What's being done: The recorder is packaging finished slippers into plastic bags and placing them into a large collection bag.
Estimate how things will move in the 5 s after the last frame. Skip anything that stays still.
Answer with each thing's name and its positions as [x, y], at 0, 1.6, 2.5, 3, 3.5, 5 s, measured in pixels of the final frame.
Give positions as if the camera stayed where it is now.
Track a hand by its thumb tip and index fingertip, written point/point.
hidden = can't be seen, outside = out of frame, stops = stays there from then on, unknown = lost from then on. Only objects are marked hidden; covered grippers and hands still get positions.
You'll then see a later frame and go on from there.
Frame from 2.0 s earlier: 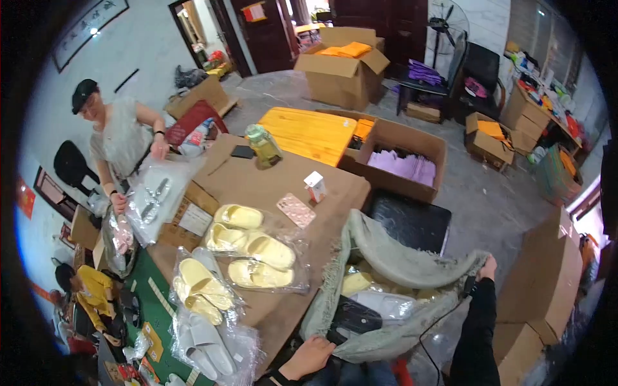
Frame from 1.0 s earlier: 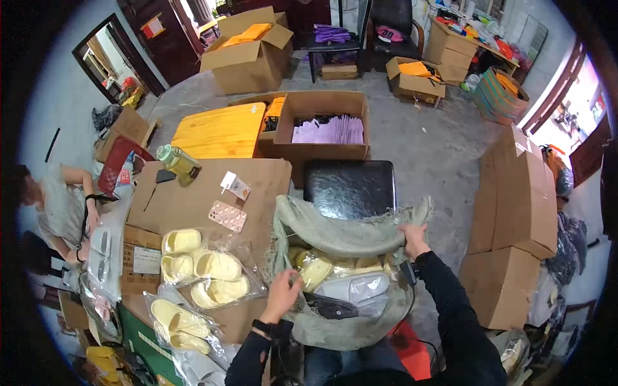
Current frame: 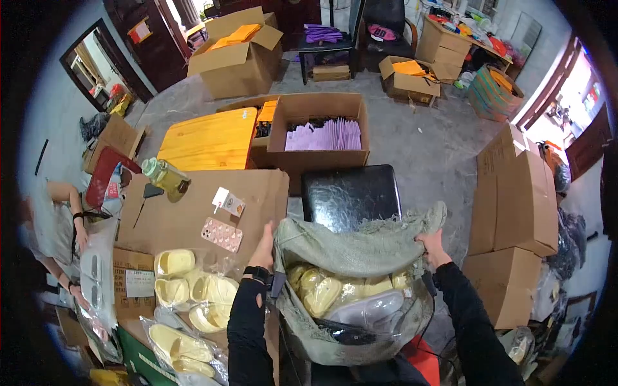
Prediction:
large gray-green woven sack: [355, 286] [351, 265] [389, 284] [367, 288] [373, 302] [306, 362]
left hand: [272, 222]/[288, 227] [269, 217]/[281, 215] [283, 289]/[287, 282] [285, 298]/[289, 288] [301, 308]/[283, 292] outside
right hand: [416, 237]/[431, 224] [400, 233]/[417, 225] [456, 231]/[454, 222] [444, 201]/[442, 193] [477, 247]/[472, 246] [202, 340]/[194, 322]

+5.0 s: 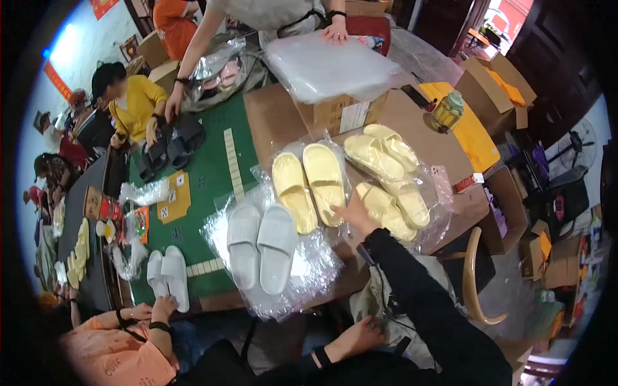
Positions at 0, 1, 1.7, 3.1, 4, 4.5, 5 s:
large gray-green woven sack: [398, 307] [402, 294] [411, 293] [408, 320] [423, 310] [412, 314] [416, 321]
bundle of bagged yellow and gray slippers: [309, 185] [295, 186] [314, 193] [446, 228] [430, 374] [421, 371] [391, 334]
left hand: [373, 340]/[376, 337] [356, 342]/[366, 337] [169, 310]/[166, 302] [340, 317]/[347, 316] [335, 337]/[342, 336] [341, 347]/[346, 350] [339, 349]/[343, 350]
right hand: [336, 205]/[347, 190] [322, 202]/[330, 202] [320, 191]/[318, 191] [428, 246]/[443, 223] [402, 377]/[411, 359] [407, 362]/[400, 360] [371, 317]/[365, 311]

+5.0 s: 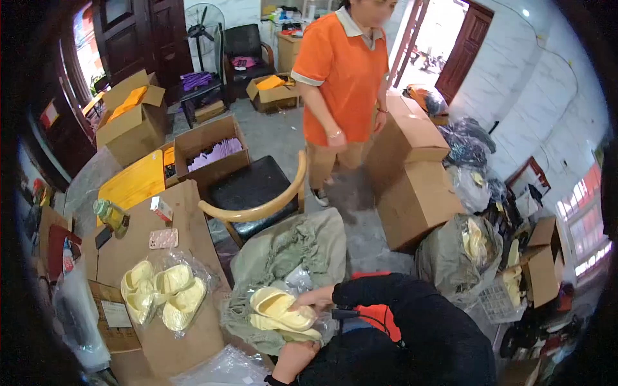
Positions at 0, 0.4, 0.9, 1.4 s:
bundle of bagged yellow and gray slippers: [285, 313] [291, 304] [284, 285] [268, 277]
left hand: [312, 349]/[315, 344] [312, 350]/[316, 344] [309, 341]/[312, 334] [304, 325]/[302, 312]
right hand: [288, 309]/[286, 311] [297, 301]/[299, 307] [306, 296]/[302, 288] [300, 234]/[302, 225]

